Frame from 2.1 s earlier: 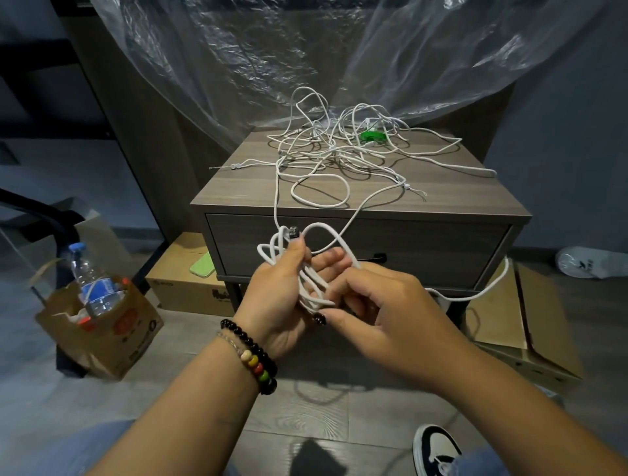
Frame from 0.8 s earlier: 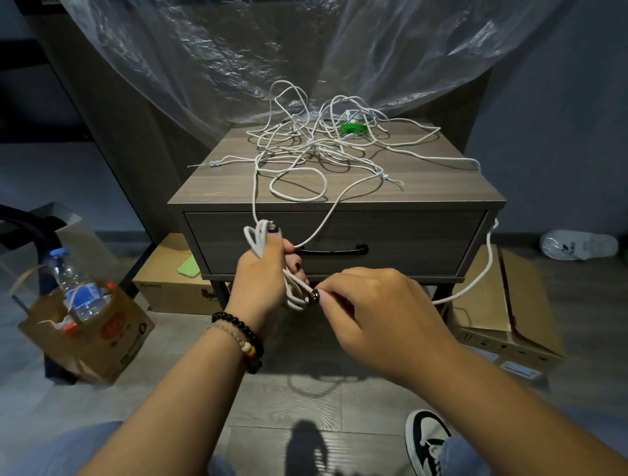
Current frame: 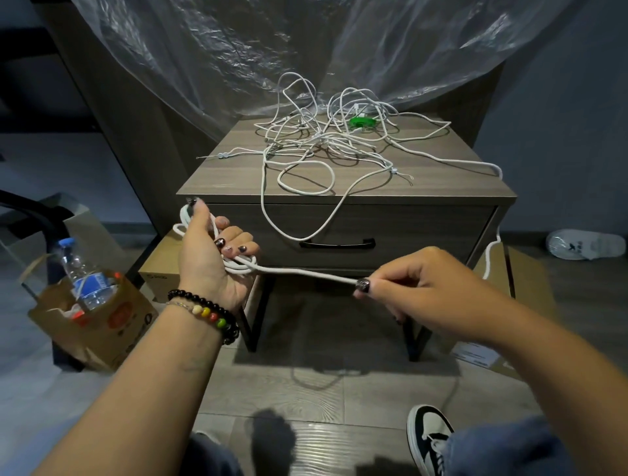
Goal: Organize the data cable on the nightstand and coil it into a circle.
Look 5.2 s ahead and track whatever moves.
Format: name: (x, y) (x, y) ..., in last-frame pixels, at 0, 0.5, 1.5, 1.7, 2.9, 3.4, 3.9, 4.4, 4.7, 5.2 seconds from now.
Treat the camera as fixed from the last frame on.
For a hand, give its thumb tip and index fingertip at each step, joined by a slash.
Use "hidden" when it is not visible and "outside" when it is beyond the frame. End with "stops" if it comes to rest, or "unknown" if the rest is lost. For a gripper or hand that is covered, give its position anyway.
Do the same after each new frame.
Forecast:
thick white data cable: (228, 253) (273, 270) (326, 286) (336, 287) (346, 299) (337, 302) (328, 333) (339, 310) (347, 275) (286, 230)
left hand: (201, 199)/(223, 223) (285, 222)/(294, 241) (362, 292)/(372, 285) (367, 314)/(366, 298) (367, 328)/(368, 318) (353, 318)/(365, 306) (346, 318)/(353, 330) (356, 291)/(362, 315) (361, 284)/(359, 307) (297, 232)/(299, 250)
right hand: (364, 284)/(360, 306) (362, 284)/(363, 293) (379, 273)/(378, 270) (381, 286)/(362, 266) (363, 290)/(360, 293) (365, 275)/(360, 280) (353, 291)/(351, 296) (364, 269)/(352, 263) (368, 262)/(359, 258) (412, 225)/(403, 229)

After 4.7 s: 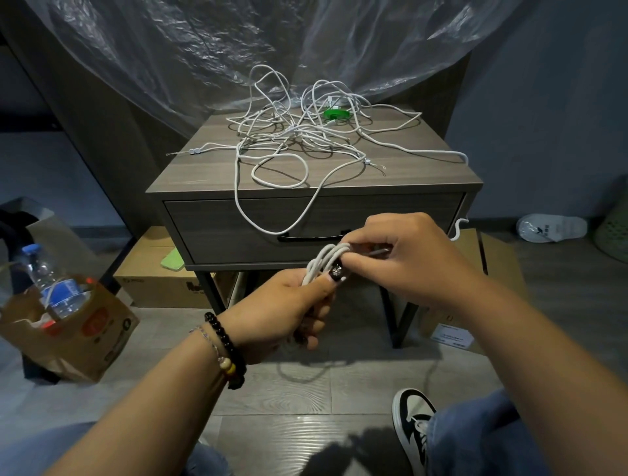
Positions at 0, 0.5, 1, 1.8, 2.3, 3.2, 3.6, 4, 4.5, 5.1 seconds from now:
thick white data cable: (322, 265) (259, 223) (283, 243) (256, 226) (244, 213) (256, 224) (263, 248) (258, 263) (243, 252) (253, 246)
left hand: (336, 274)/(335, 296) (271, 225)/(273, 243) (302, 230)/(300, 262) (287, 228)/(279, 235) (257, 198)/(264, 205) (255, 184)/(270, 205) (273, 207)/(288, 233) (270, 232)/(291, 256) (255, 228)/(266, 258) (277, 232)/(276, 250)
right hand: (341, 251)/(334, 248) (384, 213)/(375, 218) (339, 228)/(326, 214) (315, 272)/(312, 278) (303, 275)/(280, 261) (357, 260)/(357, 266) (319, 255)/(315, 258) (296, 250)/(293, 251) (283, 253)/(281, 256) (344, 200)/(349, 215)

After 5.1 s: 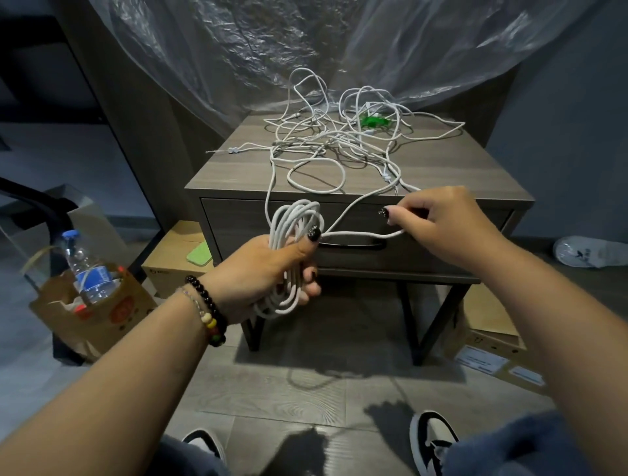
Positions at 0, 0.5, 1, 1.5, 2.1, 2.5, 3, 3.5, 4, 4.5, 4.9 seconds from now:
thick white data cable: (289, 250) (300, 183) (308, 190) (300, 208) (278, 186) (276, 189) (255, 207) (218, 199) (282, 242) (302, 241) (310, 238)
left hand: (320, 238)/(315, 256) (327, 189)/(312, 204) (331, 180)/(309, 217) (303, 172)/(316, 220) (293, 177)/(297, 208) (302, 184)/(305, 204) (238, 175)/(263, 189) (205, 160)/(224, 175) (293, 203)/(298, 240) (323, 214)/(332, 244) (342, 259)/(336, 277)
right hand: (385, 209)/(389, 225) (368, 212)/(360, 219) (384, 172)/(367, 160) (341, 219)/(322, 180) (323, 240)/(320, 243) (322, 242)/(315, 245) (304, 253)/(303, 261) (337, 248)/(340, 255) (344, 233)/(345, 237) (343, 240)/(349, 241) (368, 236)/(375, 239)

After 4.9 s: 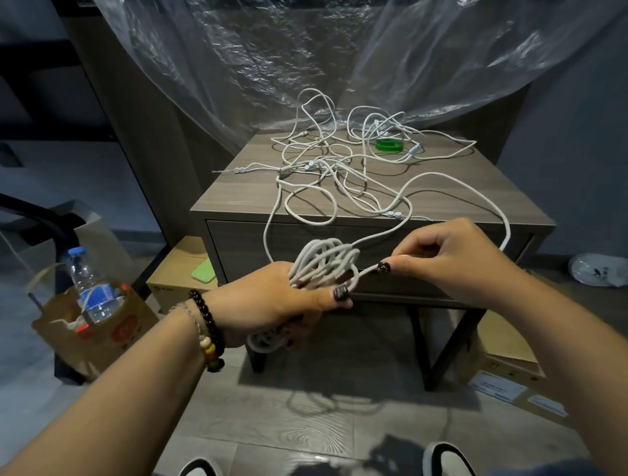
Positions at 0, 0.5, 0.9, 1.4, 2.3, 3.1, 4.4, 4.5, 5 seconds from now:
thick white data cable: (319, 267) (318, 280) (317, 240) (294, 201) (334, 246) (303, 221) (284, 256) (291, 270) (309, 296)
left hand: (354, 293)/(347, 310) (309, 291)/(296, 296) (328, 252)/(316, 279) (306, 196)/(299, 234) (354, 200)/(353, 252) (299, 184)/(310, 211) (308, 219)/(325, 246) (320, 238)/(342, 262) (338, 263)/(350, 301)
right hand: (380, 264)/(388, 268) (370, 245)/(379, 259) (362, 239)/(335, 227) (415, 236)/(397, 233) (377, 288)/(365, 276) (341, 290)/(318, 274) (357, 301)/(362, 301) (351, 297)/(357, 296) (351, 283)/(361, 285)

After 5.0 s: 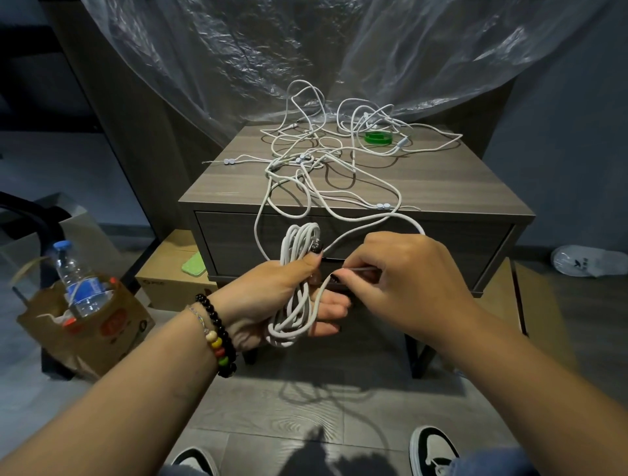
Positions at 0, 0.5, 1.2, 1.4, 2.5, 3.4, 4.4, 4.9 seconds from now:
thick white data cable: (297, 285) (304, 251) (312, 279) (268, 238) (272, 220) (258, 215) (268, 248) (289, 269)
left hand: (325, 252)/(338, 289) (322, 268)/(334, 280) (297, 282)/(289, 277) (254, 248)/(244, 240) (292, 210)/(293, 237) (286, 208)/(291, 227) (299, 220)/(300, 236) (318, 254)/(336, 279)
right hand: (338, 271)/(348, 273) (365, 255)/(364, 260) (331, 245)/(342, 249) (332, 234)/(349, 247) (306, 281)/(307, 284) (307, 294)/(306, 298) (347, 279)/(353, 281) (341, 268)/(344, 267)

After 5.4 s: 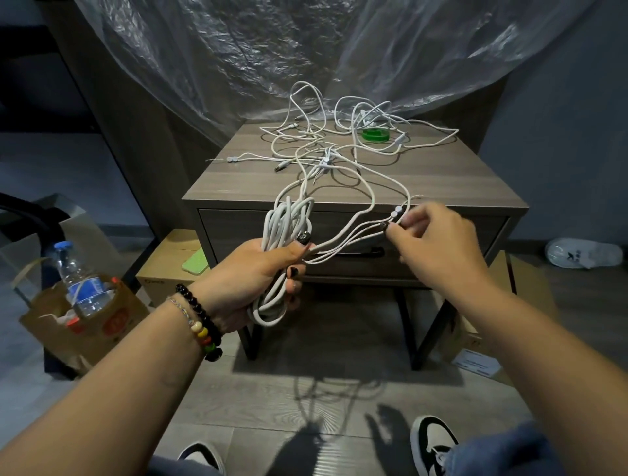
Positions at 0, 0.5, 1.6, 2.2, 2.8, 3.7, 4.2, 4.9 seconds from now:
thick white data cable: (282, 250) (252, 221) (297, 296) (305, 299) (304, 298) (339, 273) (250, 171) (151, 163)
thin white cable: (363, 231) (334, 235) (317, 404) (325, 405) (323, 413) (334, 321) (304, 115) (229, 120)
left hand: (312, 243)/(321, 249) (280, 211)/(292, 224) (281, 312)/(288, 289) (293, 306)/(297, 290) (291, 309)/(295, 295) (316, 286)/(327, 253) (271, 176)/(275, 176) (170, 148)/(204, 150)
right hand: (385, 225)/(397, 229) (369, 196)/(362, 200) (340, 372)/(340, 357) (351, 387)/(355, 369) (364, 413)/(364, 415) (361, 308)/(357, 311) (356, 95)/(353, 97) (275, 114)/(269, 90)

